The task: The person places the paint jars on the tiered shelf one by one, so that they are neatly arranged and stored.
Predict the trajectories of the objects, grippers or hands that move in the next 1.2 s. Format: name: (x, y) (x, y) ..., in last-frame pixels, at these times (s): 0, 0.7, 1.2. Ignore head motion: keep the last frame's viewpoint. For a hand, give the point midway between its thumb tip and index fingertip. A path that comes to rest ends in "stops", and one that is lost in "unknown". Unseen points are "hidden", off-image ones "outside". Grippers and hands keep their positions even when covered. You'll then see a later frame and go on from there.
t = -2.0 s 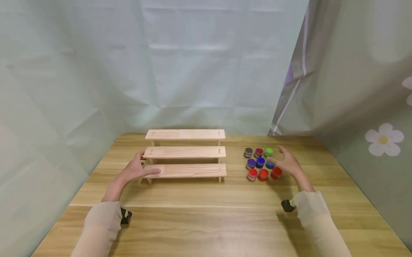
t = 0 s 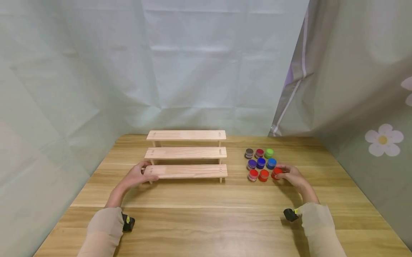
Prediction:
red paint jar: (277, 173) (272, 159) (234, 136)
right hand: (269, 172) (263, 157) (226, 136)

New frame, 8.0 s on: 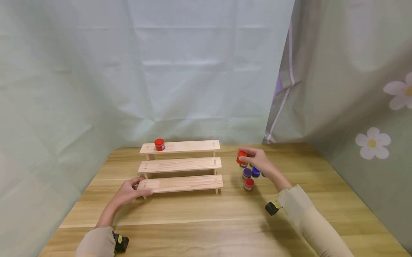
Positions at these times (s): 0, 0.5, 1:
orange-red paint jar: (241, 157) (214, 146) (194, 142)
right hand: (233, 153) (205, 143) (183, 138)

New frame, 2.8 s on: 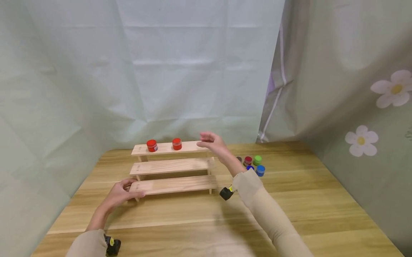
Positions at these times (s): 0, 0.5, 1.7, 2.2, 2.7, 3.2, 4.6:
crimson paint jar: hidden (242, 184) (242, 184) (242, 183) (242, 183) (238, 175) (199, 143)
right hand: (191, 139) (210, 145) (235, 177) (234, 181) (233, 182) (230, 172) (189, 138)

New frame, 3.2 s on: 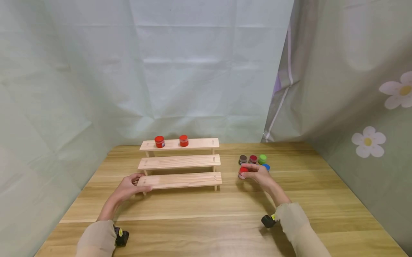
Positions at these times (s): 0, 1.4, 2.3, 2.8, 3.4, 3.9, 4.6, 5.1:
crimson paint jar: (243, 173) (205, 140) stops
right hand: (235, 169) (196, 135) (207, 134) (244, 140) (260, 155) (258, 163) (257, 167) (260, 165)

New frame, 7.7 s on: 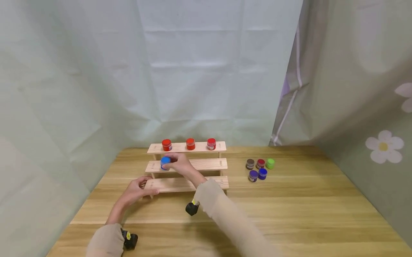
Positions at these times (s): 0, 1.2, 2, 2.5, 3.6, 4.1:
right hand: (155, 161) (156, 162) (195, 154) (225, 157) (254, 169) (255, 170)

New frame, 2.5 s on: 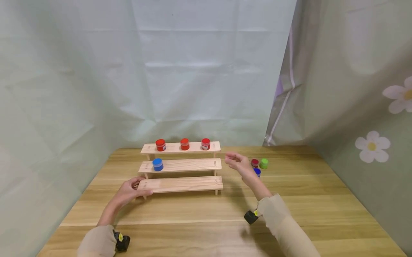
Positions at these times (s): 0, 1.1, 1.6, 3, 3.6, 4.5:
dark blue paint jar: (257, 172) (256, 173) (256, 172) (186, 161) (183, 163) (183, 163)
right hand: (219, 157) (248, 169) (249, 170) (176, 158) (173, 161) (185, 160)

